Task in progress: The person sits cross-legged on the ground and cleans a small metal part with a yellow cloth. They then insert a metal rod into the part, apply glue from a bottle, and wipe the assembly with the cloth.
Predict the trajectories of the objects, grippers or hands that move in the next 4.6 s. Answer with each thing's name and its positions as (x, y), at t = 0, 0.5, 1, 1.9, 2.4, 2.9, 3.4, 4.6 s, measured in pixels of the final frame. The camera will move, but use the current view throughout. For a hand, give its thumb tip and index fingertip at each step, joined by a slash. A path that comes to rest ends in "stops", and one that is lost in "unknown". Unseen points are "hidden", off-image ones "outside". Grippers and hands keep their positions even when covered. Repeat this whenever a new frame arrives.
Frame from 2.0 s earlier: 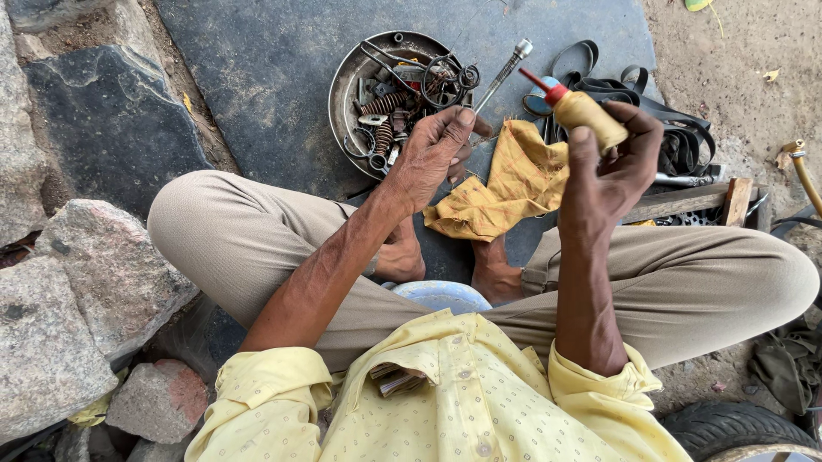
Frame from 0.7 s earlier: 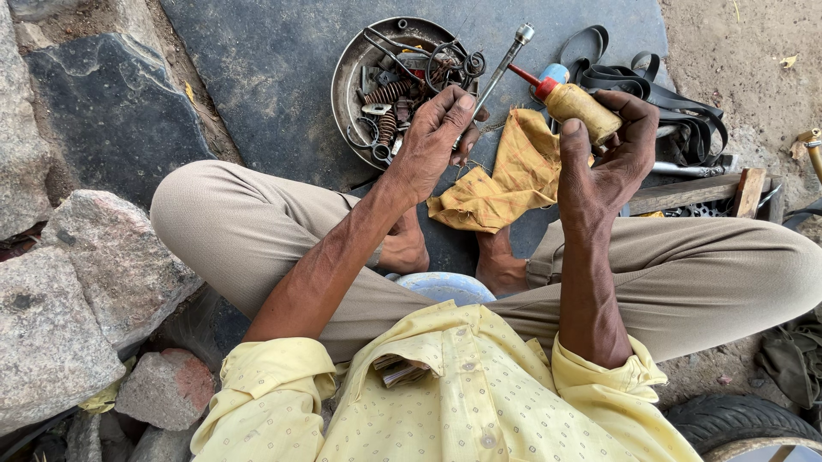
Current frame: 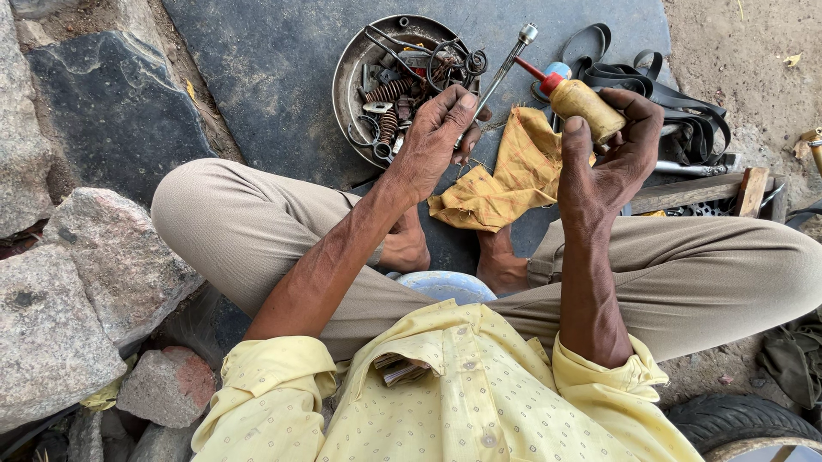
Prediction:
left hand: (474, 99)/(477, 121) (471, 95)/(482, 124) (477, 103)/(486, 127) (475, 97)/(494, 127) (476, 97)/(497, 127) (478, 99)/(496, 129) (477, 100)/(495, 129) (480, 104)/(487, 123)
right hand: (573, 115)/(608, 100) (575, 116)/(608, 103) (574, 117)/(606, 104) (574, 118)/(605, 101) (574, 123)/(600, 105) (572, 124)/(602, 104) (569, 124)/(598, 109) (567, 133)/(596, 114)

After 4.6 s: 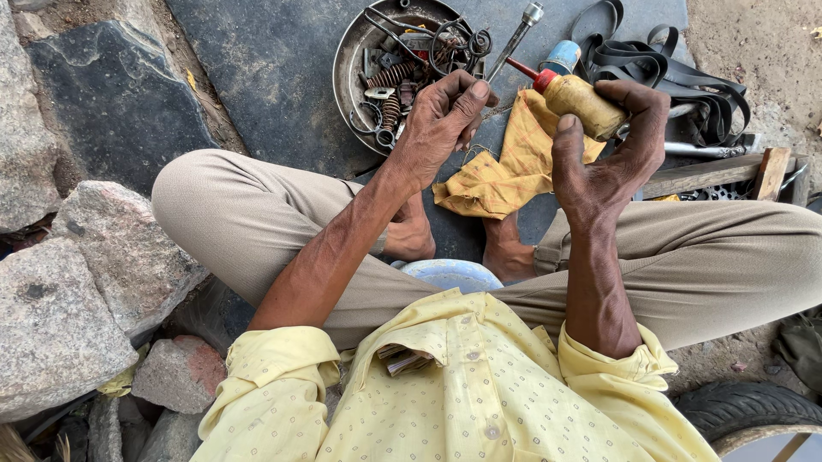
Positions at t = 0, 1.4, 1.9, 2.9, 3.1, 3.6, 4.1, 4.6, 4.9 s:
yellow bottle with red nozzle: (579, 101) (577, 99) (602, 95) (580, 100) (587, 97) (589, 98) (588, 99) stops
left hand: (482, 90)/(490, 110) (483, 88)/(492, 110) (474, 90)/(483, 104) (479, 95)/(479, 103) (480, 94)/(479, 104) (480, 95)/(480, 105) (480, 95)/(478, 104) (486, 99)/(479, 98) (485, 98)/(478, 98)
right hand: (573, 119)/(604, 98) (569, 114)/(600, 94) (596, 108)/(630, 92) (574, 116)/(604, 97) (578, 113)/(612, 91) (581, 114)/(612, 96) (579, 115)/(611, 98) stops

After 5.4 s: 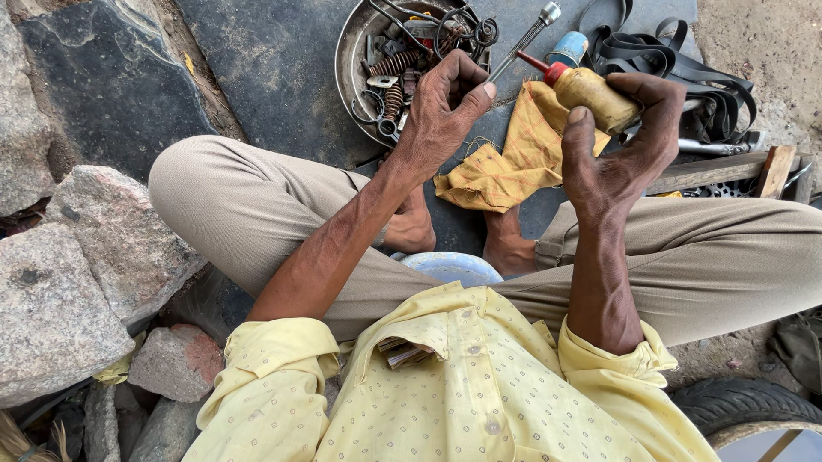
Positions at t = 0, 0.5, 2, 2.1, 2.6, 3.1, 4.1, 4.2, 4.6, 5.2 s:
yellow bottle with red nozzle: (592, 96) (593, 97) (595, 96) (590, 99) (593, 99) (599, 99) (594, 101) (591, 103) (599, 100) (615, 92)
right hand: (586, 116)/(616, 91) (585, 114)/(617, 92) (587, 113)/(623, 91) (584, 117)/(617, 95) (584, 115)/(617, 95) (587, 113)/(619, 95) (583, 118)/(617, 98) (583, 118)/(616, 98) (589, 116)/(621, 96) (604, 103)/(646, 85)

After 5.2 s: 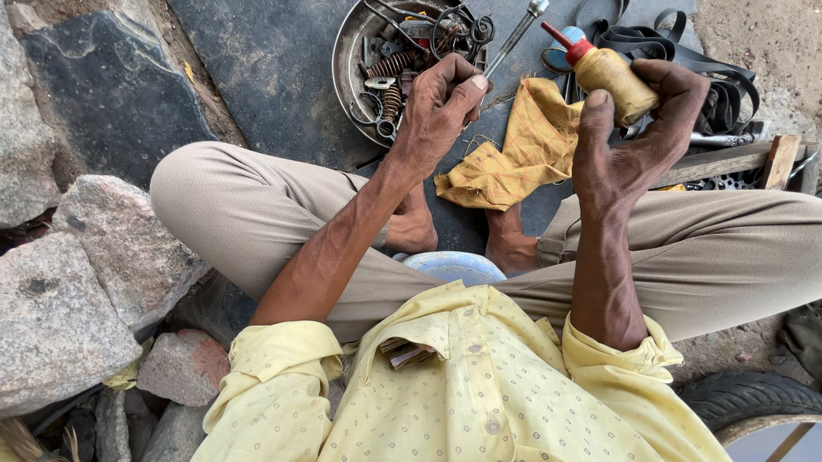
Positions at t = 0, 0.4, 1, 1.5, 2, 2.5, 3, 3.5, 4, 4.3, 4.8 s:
metal rod with socket end: (510, 44) (514, 46) outside outside outside outside outside (487, 52) (486, 60) (491, 70) (493, 81)
yellow bottle with red nozzle: (611, 83) (625, 66) (575, 1) (515, 56) (505, 64) stops
left hand: (482, 82)/(481, 93) (480, 82)/(489, 99) (415, 12)/(417, 13) (436, 14)/(435, 11) (454, 23)/(453, 15) (450, 15)/(445, 3) (466, 25)/(460, 24) (459, 48)/(464, 38) (477, 66)/(459, 51) (477, 72)/(461, 61) (483, 84)/(463, 67)
right hand: (600, 95)/(641, 75) (642, 78)/(653, 62) (559, 22)/outside (504, 54)/(520, 23) (505, 123)/(516, 112) (530, 124)/(530, 125) (542, 77)/(596, 44) (646, 32)/(674, 18) (574, 84)/(586, 80) (544, 101)/(563, 76) (536, 106)/(547, 86)

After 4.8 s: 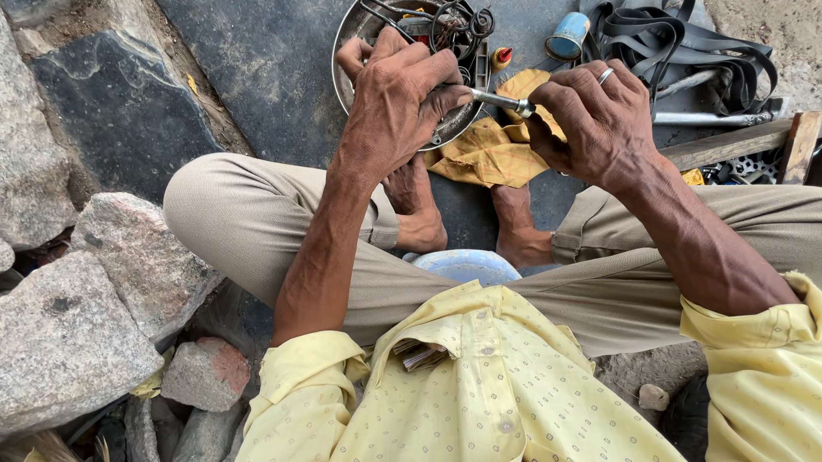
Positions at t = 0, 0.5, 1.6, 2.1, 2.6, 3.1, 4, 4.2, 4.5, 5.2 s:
left hand: (474, 100)/(453, 84) (481, 101)/(453, 88) (470, 92)/(452, 68) (477, 102)/(457, 75) (473, 101)/(453, 81) (471, 97)/(447, 83) (486, 93)/(458, 87) (494, 94)/(466, 86) (477, 92)/(453, 83) (478, 94)/(458, 77)
right hand: (533, 115)/(542, 96) (552, 105)/(558, 89) (542, 113)/(554, 107) (539, 100)/(542, 139) (518, 132)/(546, 107) (517, 129)/(547, 107) (515, 128)/(539, 99) (525, 103)/(534, 121) (530, 124)/(546, 102) (530, 106)/(549, 100)

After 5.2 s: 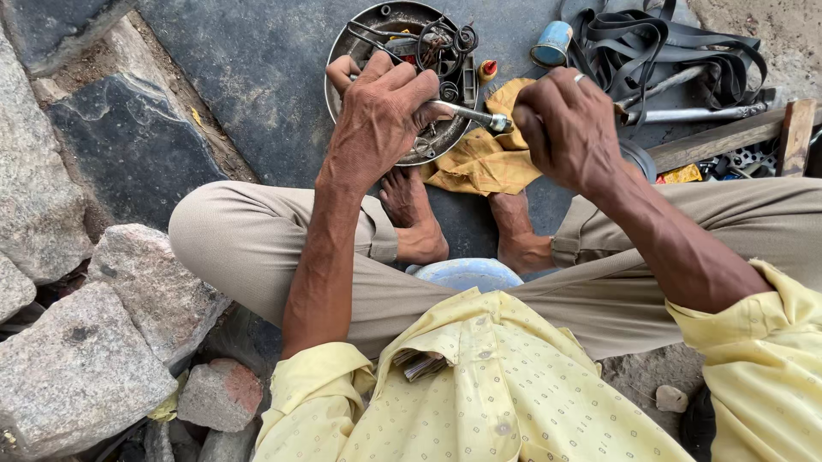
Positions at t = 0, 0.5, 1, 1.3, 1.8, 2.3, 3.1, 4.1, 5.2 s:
right hand: (506, 118)/(524, 110) (483, 135)/(507, 107) (511, 112)/(526, 116) (488, 139)/(514, 112) (500, 120)/(515, 113) (495, 106)/(506, 132) (500, 116)/(510, 115) (495, 135)/(505, 106) (487, 137)/(491, 127)

